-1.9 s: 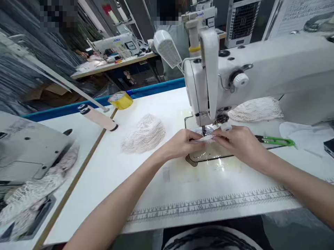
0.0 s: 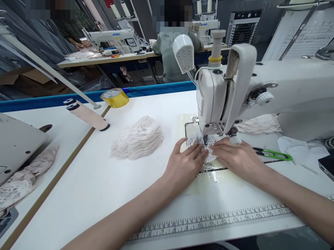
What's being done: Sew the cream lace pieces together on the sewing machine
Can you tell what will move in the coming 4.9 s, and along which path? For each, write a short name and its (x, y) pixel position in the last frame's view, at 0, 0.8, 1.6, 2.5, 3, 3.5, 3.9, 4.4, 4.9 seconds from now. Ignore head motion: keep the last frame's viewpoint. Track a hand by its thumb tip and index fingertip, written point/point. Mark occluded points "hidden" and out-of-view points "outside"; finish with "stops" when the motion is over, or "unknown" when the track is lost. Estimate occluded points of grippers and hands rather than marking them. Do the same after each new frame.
cream lace piece: (206, 149) (208, 149) (207, 148) (207, 147) (205, 144) (205, 144) (203, 140) stops
left hand: (204, 158)/(210, 152) (205, 150)/(209, 154) (205, 149)/(207, 148) (204, 149)/(206, 150) (207, 162)/(210, 156) (207, 162)/(210, 153) (206, 156)/(209, 148) (206, 160)/(210, 152) (205, 157)/(209, 150)
right hand: (222, 151)/(214, 154) (215, 149)/(211, 148) (215, 145)/(211, 146) (215, 146)/(211, 145) (217, 153)/(213, 156) (217, 154)/(212, 154) (217, 148)/(211, 148) (214, 154)/(211, 148) (214, 152)/(211, 143)

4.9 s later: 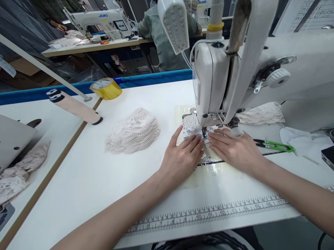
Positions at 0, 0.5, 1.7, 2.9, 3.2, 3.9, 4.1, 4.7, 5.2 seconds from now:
cream lace piece: (201, 132) (201, 131) (209, 153) (211, 149) (211, 149) (210, 145) (210, 146) (209, 145) (207, 143)
left hand: (203, 150)/(207, 143) (204, 148)/(207, 140) (203, 153)/(207, 143) (212, 160)/(210, 145) (212, 158)/(210, 143) (205, 159)/(211, 147) (203, 159)/(210, 150) (204, 154)/(210, 145) (203, 153)/(208, 145)
right hand: (212, 145)/(209, 136) (212, 143)/(209, 134) (219, 147)/(210, 146) (214, 145)/(211, 132) (214, 146)/(210, 132) (219, 150)/(212, 152) (221, 152)/(212, 155) (223, 147)/(212, 149) (217, 147)/(210, 147)

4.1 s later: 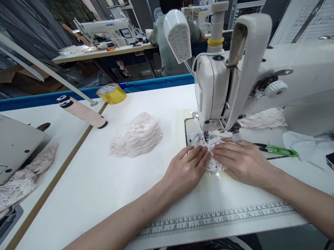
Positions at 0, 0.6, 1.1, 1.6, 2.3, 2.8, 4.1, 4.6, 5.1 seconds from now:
cream lace piece: (211, 150) (210, 149) (209, 147) (205, 140) (205, 139) (203, 133) (201, 176) (201, 171) (204, 178)
left hand: (205, 163)/(212, 154) (206, 159)/(211, 149) (205, 157)/(210, 149) (210, 160)/(211, 148) (210, 162)/(208, 149) (208, 154)/(206, 140) (205, 155)/(200, 164) (208, 162)/(207, 155) (206, 163)/(207, 159)
right hand: (223, 156)/(214, 159) (225, 152)/(214, 154) (219, 151)/(212, 151) (218, 150)/(212, 148) (221, 150)/(211, 150) (223, 146)/(211, 143) (207, 171)/(201, 151) (214, 164)/(204, 150) (211, 158)/(209, 151)

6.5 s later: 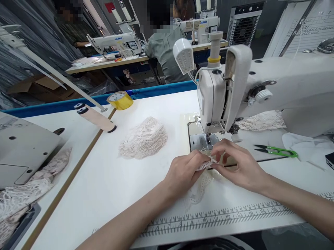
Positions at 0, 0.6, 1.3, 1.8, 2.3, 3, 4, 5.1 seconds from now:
cream lace piece: (202, 178) (203, 178) (202, 181) (202, 189) (207, 162) (208, 154) (209, 152) (209, 150)
left hand: (206, 163)/(208, 163) (209, 165)/(211, 162) (203, 169)/(214, 161) (207, 166)/(208, 172) (206, 165)/(214, 159) (211, 162)/(213, 150) (213, 160)/(212, 149) (211, 157)/(211, 147)
right hand: (215, 165)/(212, 157) (214, 164)/(215, 162) (226, 175)/(214, 178) (217, 162)/(215, 166) (213, 149)/(215, 152) (221, 152)/(214, 147) (221, 150)/(215, 144) (221, 149)/(214, 144)

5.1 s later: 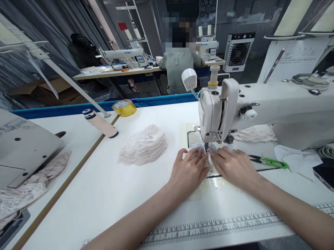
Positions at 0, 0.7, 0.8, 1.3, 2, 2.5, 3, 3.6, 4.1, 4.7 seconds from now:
cream lace piece: (207, 158) (203, 158) (202, 156) (205, 153) (203, 154) (202, 153) (201, 151) (202, 151) (201, 148) (202, 147)
left hand: (208, 165)/(209, 155) (198, 175)/(200, 174) (195, 170)/(199, 172) (204, 156)/(209, 155) (206, 167)/(210, 163) (205, 166)/(210, 161) (204, 163)/(209, 159) (206, 167)/(209, 161) (205, 164)/(209, 156) (206, 163)/(209, 156)
right hand: (218, 158)/(211, 153) (214, 161)/(209, 160) (214, 160)/(208, 159) (215, 150)/(212, 149) (216, 161)/(213, 164) (217, 160)/(212, 163) (217, 156)/(212, 158) (214, 162)/(212, 160) (213, 159)/(210, 153) (215, 158)/(210, 153)

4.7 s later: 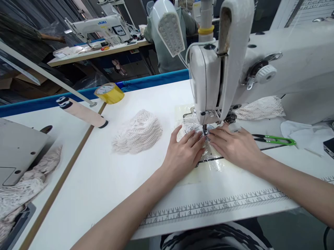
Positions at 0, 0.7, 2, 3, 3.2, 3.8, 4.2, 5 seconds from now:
cream lace piece: (199, 130) (195, 133) (208, 141) (209, 140) (209, 138) (210, 136) (211, 133) (211, 132)
left hand: (204, 147)/(208, 139) (194, 141)/(193, 134) (194, 148)/(204, 144) (199, 150)/(208, 144) (202, 151)/(208, 144) (200, 149)/(209, 141) (201, 150)/(208, 144) (200, 149)/(206, 143)
right hand: (214, 140)/(209, 136) (208, 154)/(202, 146) (217, 147)/(212, 143) (216, 141)/(208, 131) (212, 141)/(209, 130) (216, 143)/(210, 141) (217, 143)/(212, 145) (218, 144)/(210, 145)

